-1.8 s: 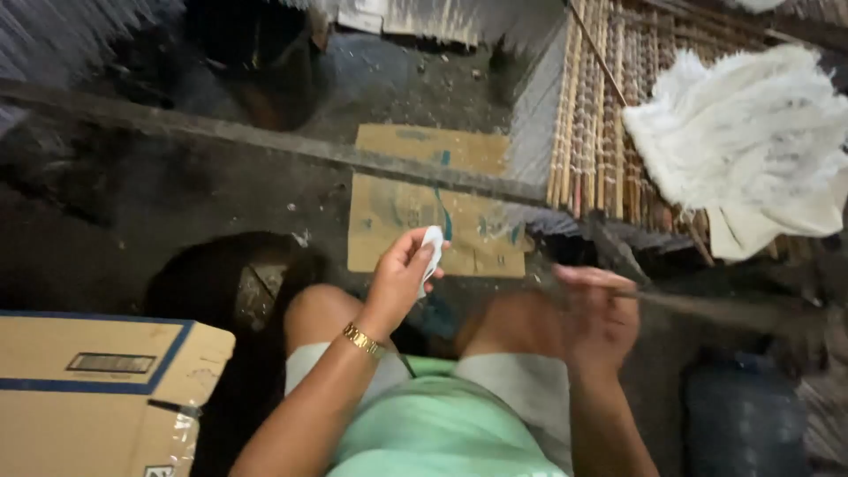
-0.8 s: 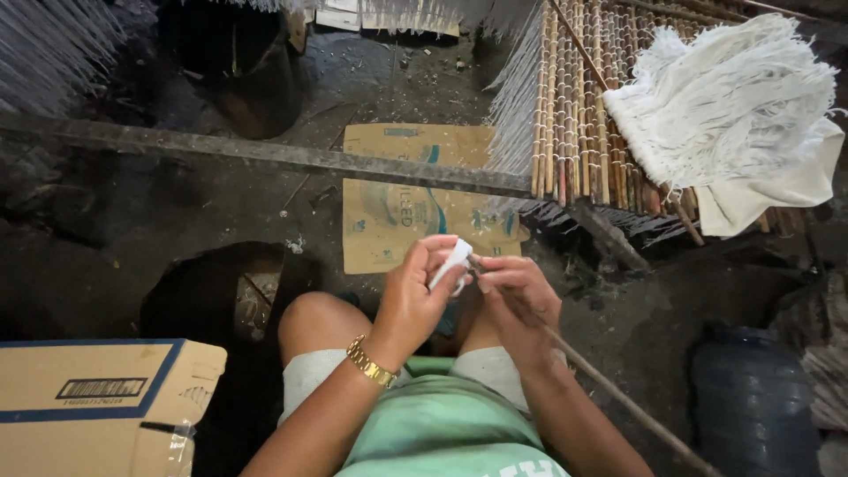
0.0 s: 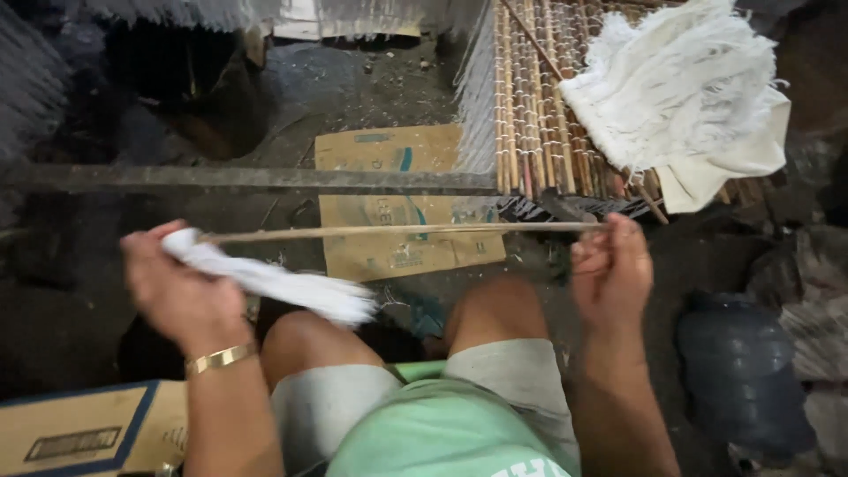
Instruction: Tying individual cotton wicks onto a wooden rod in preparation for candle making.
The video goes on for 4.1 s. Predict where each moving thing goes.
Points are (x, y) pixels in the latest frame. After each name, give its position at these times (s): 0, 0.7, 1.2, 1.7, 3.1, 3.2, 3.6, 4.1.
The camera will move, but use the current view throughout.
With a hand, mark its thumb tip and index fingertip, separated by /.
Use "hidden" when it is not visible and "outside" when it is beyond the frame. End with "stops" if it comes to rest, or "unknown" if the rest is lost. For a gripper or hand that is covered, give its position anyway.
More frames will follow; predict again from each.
thin wooden rod: (404, 229) (343, 409) (476, 281) (388, 243) (401, 253) (403, 248) (416, 255) (397, 257)
small bundle of white cotton wicks: (272, 280) (401, 348) (452, 291) (470, 280) (437, 293) (436, 289) (472, 288) (466, 293)
left hand: (135, 238)/(173, 236) (408, 337)/(417, 332) (391, 264)/(421, 265) (470, 288)/(467, 276) (396, 270)/(398, 269) (379, 257)/(378, 259) (397, 271)/(403, 273) (339, 240)/(354, 231)
right hand: (620, 226)/(613, 221) (432, 343)/(420, 301) (467, 288)/(462, 275) (494, 261)/(474, 250) (461, 270)/(458, 263) (467, 266)/(460, 257) (462, 273)/(469, 267) (469, 268)/(472, 262)

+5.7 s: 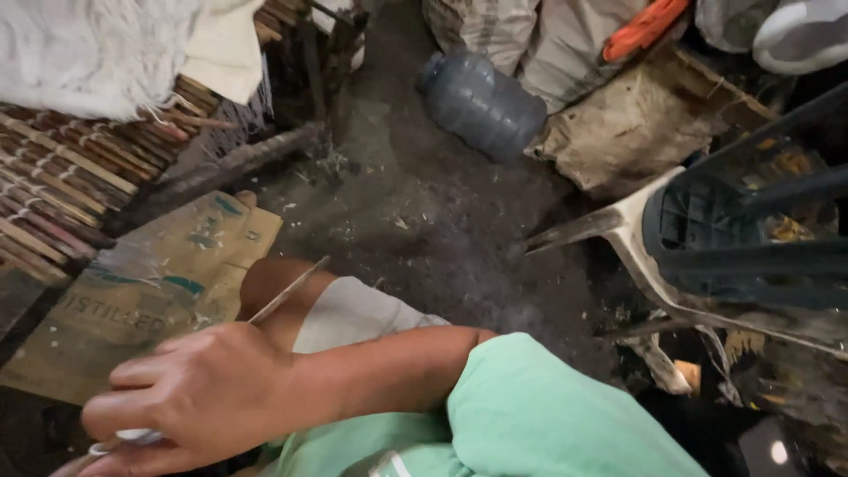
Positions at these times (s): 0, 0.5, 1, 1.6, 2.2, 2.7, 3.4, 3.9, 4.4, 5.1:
thin wooden rod: (258, 315) (241, 321) outside outside outside outside (67, 392) (81, 345) outside outside
small bundle of white cotton wicks: (132, 439) outside outside (99, 448) (97, 453) (97, 472) (111, 409) (167, 365) (125, 311) (100, 426)
right hand: (102, 458)/(116, 424) (83, 455)/(69, 446) (77, 459)/(57, 450) (100, 415)/(99, 402) (92, 404)/(82, 391) (89, 415)/(98, 402) (122, 333)/(129, 322) (127, 298)/(133, 286) (28, 239)/(26, 219) (82, 400)/(60, 408)

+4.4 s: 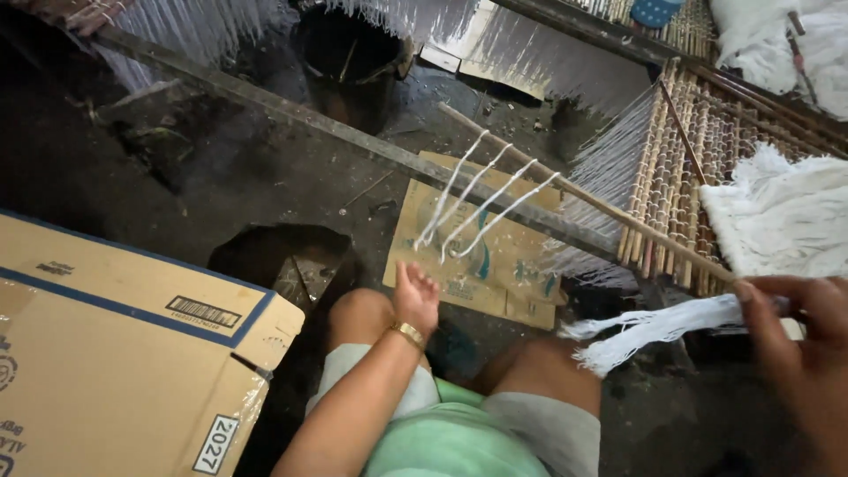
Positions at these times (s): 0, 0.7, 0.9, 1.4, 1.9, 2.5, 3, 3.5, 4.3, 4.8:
thin wooden rod: (643, 228) (491, 232) (493, 231) (473, 215) (473, 211) (462, 221) (459, 214) (455, 216) (441, 213) (446, 188)
small bundle of white cotton wicks: (669, 323) (600, 324) (581, 329) (580, 320) (582, 317) (568, 326) (593, 322) (572, 330) (560, 325) (550, 316)
left hand: (408, 261)/(422, 271) (601, 325)/(585, 315) (576, 322)/(583, 317) (563, 312)/(551, 290) (550, 298)/(553, 304) (540, 294)/(549, 305) (571, 339)/(574, 321) (545, 309)/(543, 305) (500, 266)/(513, 291) (484, 239)/(493, 260)
right hand: (743, 288)/(746, 282) (642, 324)/(621, 307) (622, 323)/(617, 310) (618, 317)/(606, 306) (612, 318)/(608, 308) (597, 313)/(606, 321) (586, 314)/(597, 310) (600, 316)/(611, 312) (599, 318)/(587, 298) (594, 304)/(585, 292)

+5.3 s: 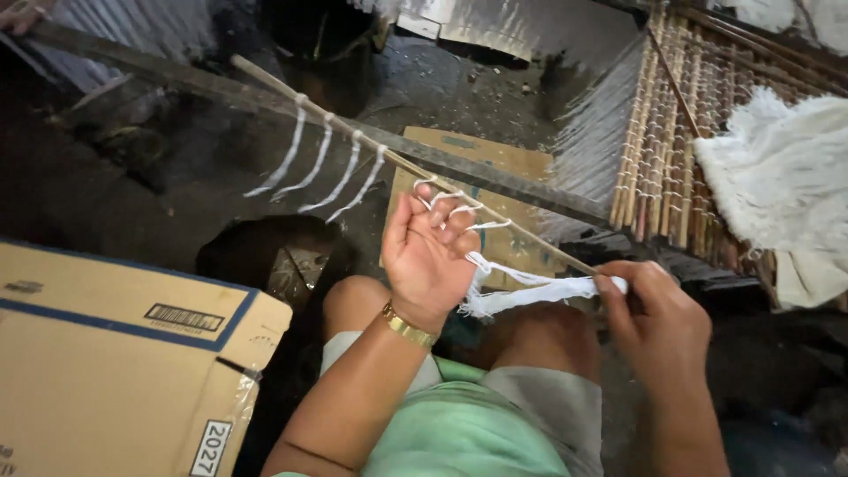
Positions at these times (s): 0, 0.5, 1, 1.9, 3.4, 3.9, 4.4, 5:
thin wooden rod: (450, 189) (527, 186) (471, 200) (448, 177) (419, 171) (427, 172) (424, 187) (428, 181)
small bundle of white cotton wicks: (543, 291) (619, 297) (592, 288) (562, 283) (571, 290) (583, 288) (578, 294) (569, 296)
left hand: (410, 198)/(425, 203) (405, 218)/(420, 254) (571, 269)/(580, 267) (528, 247)/(537, 253) (555, 272)/(560, 273) (574, 297)/(575, 282) (553, 283)/(560, 274) (519, 240)/(527, 245)
right hand: (604, 277)/(601, 272) (677, 261)/(681, 256) (622, 292)/(613, 270) (612, 278)/(611, 279) (615, 275)/(606, 269) (608, 279)/(604, 267) (591, 281)/(601, 279) (626, 286)/(609, 270)

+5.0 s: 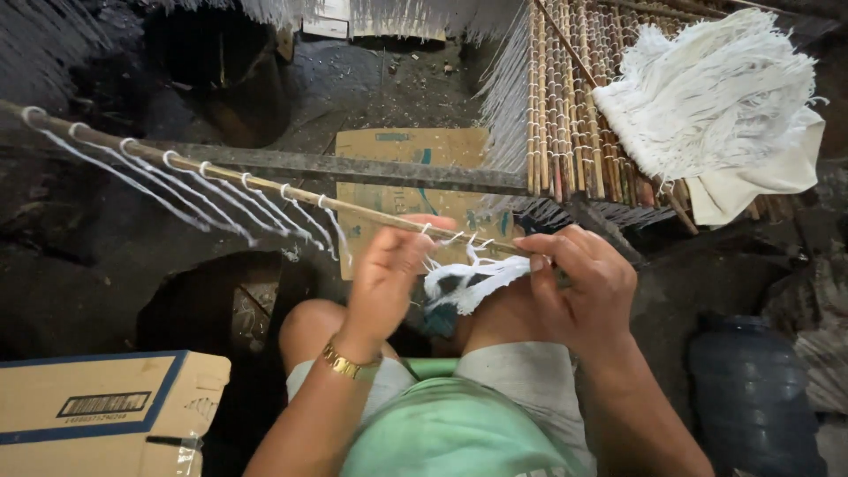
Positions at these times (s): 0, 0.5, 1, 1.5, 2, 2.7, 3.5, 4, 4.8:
thin wooden rod: (318, 200) (317, 175) (381, 144) (372, 174) (343, 198) (326, 188) (323, 181) (319, 186) (275, 210)
small bundle of white cotton wicks: (488, 280) (487, 275) (526, 257) (542, 254) (497, 275) (509, 268) (508, 271) (514, 268) (606, 173)
left hand: (425, 237)/(436, 240) (367, 221)/(379, 213) (372, 245)/(391, 272) (492, 231)/(512, 217) (444, 239)/(458, 219) (483, 256)/(478, 241) (489, 261)/(493, 257) (504, 275)/(506, 258) (361, 220)/(378, 217)
right hand: (538, 257)/(519, 245) (522, 248)/(519, 242) (581, 200)/(588, 208) (560, 226)/(558, 223) (551, 242)/(545, 267) (539, 243)/(536, 246) (533, 247)/(525, 230) (517, 254)/(525, 236) (694, 128)/(690, 120)

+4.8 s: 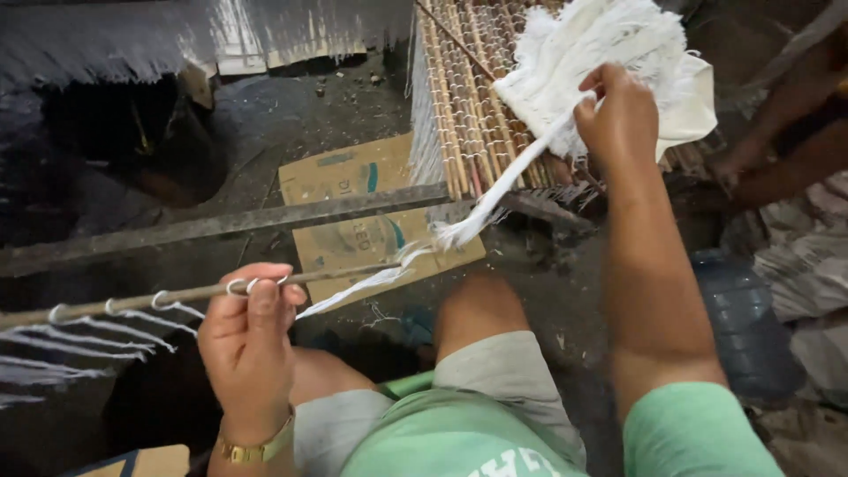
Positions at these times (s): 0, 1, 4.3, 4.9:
thin wooden rod: (166, 298) (154, 284) outside outside
small bundle of white cotton wicks: (523, 162) (523, 180) hidden hidden
left hand: (265, 282)/(287, 273) (376, 299)/(377, 291) outside outside
right hand: (590, 102)/(585, 94) (420, 285)/(394, 275) unknown

